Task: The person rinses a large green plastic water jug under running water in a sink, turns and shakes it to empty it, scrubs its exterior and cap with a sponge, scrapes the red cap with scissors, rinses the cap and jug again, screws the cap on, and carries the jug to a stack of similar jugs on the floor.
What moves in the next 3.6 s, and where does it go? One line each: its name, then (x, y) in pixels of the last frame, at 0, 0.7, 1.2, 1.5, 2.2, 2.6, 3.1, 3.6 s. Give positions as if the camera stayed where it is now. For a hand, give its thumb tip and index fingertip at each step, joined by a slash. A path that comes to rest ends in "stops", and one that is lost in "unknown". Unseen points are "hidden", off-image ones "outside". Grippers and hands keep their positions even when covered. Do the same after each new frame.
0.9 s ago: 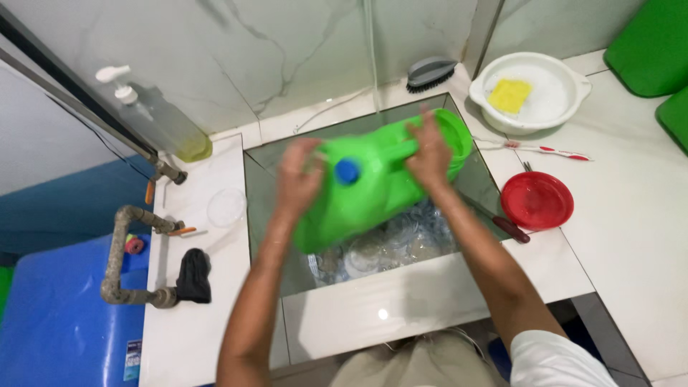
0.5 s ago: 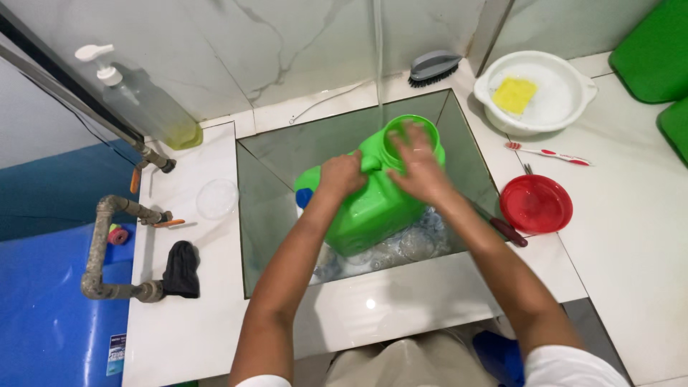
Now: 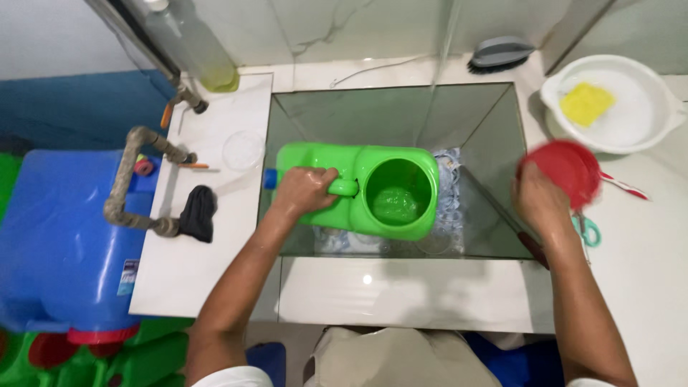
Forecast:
large green plastic water jug: (360, 191) (289, 183) (346, 179) (386, 185) (415, 190) (412, 187) (339, 177) outside
red round jug cap: (561, 174) (423, 90) (430, 90) (490, 89) (476, 157) (470, 148) (335, 136) outside
left hand: (337, 189)/(328, 179) (220, 168)/(198, 181) (300, 178)/(292, 170) (365, 174)/(359, 161) (411, 173)/(411, 171) (398, 166)/(397, 162) (294, 183)/(282, 176) outside
right hand: (514, 182)/(526, 179) (427, 125)/(414, 116) (418, 74)/(412, 58) (503, 58)/(499, 49) (455, 140)/(471, 121) (482, 121)/(483, 113) (487, 93)/(469, 88) (253, 138)/(240, 132)

